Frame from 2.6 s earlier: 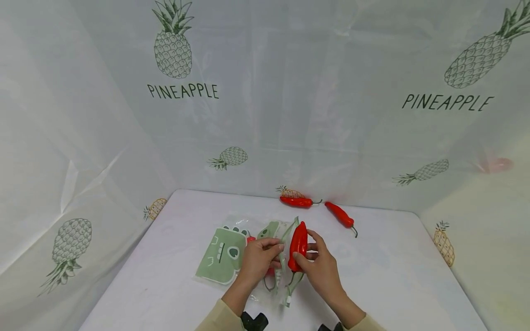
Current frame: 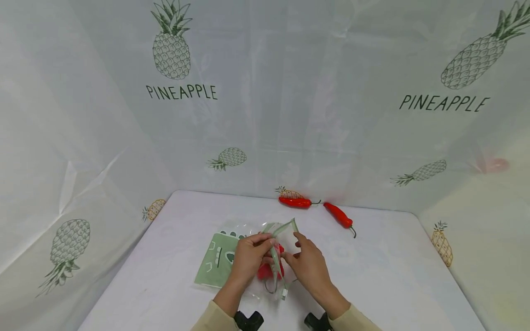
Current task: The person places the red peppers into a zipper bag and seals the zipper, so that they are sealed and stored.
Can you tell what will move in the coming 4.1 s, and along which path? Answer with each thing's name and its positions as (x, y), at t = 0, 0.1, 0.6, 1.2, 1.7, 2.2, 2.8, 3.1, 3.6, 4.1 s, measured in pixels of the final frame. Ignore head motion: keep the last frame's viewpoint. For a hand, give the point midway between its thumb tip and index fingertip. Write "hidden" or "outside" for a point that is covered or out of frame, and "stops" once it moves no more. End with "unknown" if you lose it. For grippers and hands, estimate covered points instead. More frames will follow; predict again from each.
right hand: (290, 247) (292, 247) (310, 233) (332, 217) (344, 208) (344, 207) (341, 211) (341, 213) (344, 216) (341, 220)

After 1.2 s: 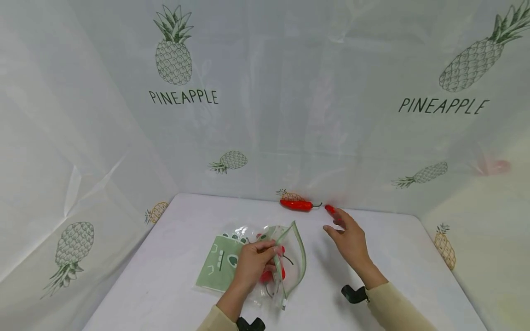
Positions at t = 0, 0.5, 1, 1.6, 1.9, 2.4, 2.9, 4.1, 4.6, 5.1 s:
red chili pepper: (332, 211) (332, 211) (332, 211) (333, 211) (334, 211) (335, 215) (335, 217) (325, 232) (313, 240) (300, 243)
right hand: (333, 220) (345, 211) (345, 209) (342, 214) (342, 216) (346, 219) (343, 223) (334, 229) (320, 235) (305, 239)

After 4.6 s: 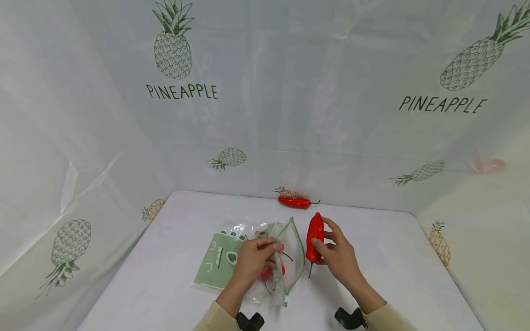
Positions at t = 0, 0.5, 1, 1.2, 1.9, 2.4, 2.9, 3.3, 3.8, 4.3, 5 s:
red chili pepper: (316, 237) (303, 240) (293, 248) (291, 249) (286, 253) (285, 251) (279, 257) stops
left hand: (280, 246) (283, 244) (282, 243) (280, 240) (279, 238) (279, 239) (274, 235) (273, 236) (273, 239) stops
right hand: (320, 232) (306, 236) (294, 242) (291, 244) (285, 249) (282, 245) (280, 244) (287, 240) (299, 227) (303, 219) (306, 210)

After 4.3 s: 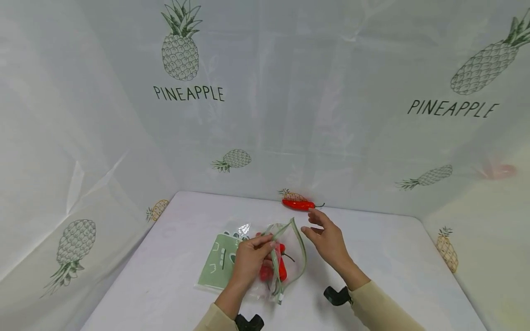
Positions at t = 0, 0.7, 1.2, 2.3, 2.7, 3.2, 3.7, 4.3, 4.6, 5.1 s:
red chili pepper: (299, 204) (299, 204) (299, 204) (300, 208) (306, 211) (313, 214) (316, 213) (320, 216) (321, 217) (320, 223)
right hand: (308, 222) (310, 214) (309, 210) (307, 209) (312, 218) (318, 222) (323, 220) (324, 223) (325, 223) (322, 227)

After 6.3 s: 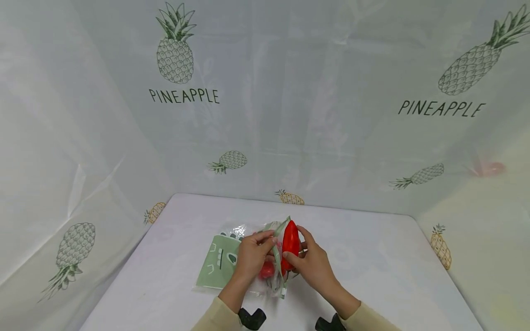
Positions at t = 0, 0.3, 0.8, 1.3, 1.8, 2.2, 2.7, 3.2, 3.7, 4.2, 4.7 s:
red chili pepper: (291, 246) (288, 246) (286, 248) (286, 250) (280, 263) (280, 263) (280, 263) (282, 267) hidden hidden hidden
left hand: (278, 238) (278, 237) (278, 236) (279, 237) (277, 239) (278, 241) (279, 244) (285, 252) (291, 258) (294, 263) (296, 265)
right hand: (292, 243) (288, 245) (286, 247) (283, 248) (296, 233) (301, 222) (300, 221) (298, 225) (300, 235) (306, 235) (307, 231)

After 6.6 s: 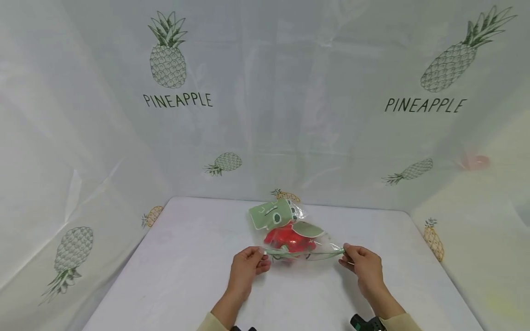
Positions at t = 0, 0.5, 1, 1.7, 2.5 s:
left hand: (266, 254) (243, 264) (239, 268) (243, 278) (247, 276)
right hand: (348, 251) (321, 275) (321, 271) (325, 269) (326, 266)

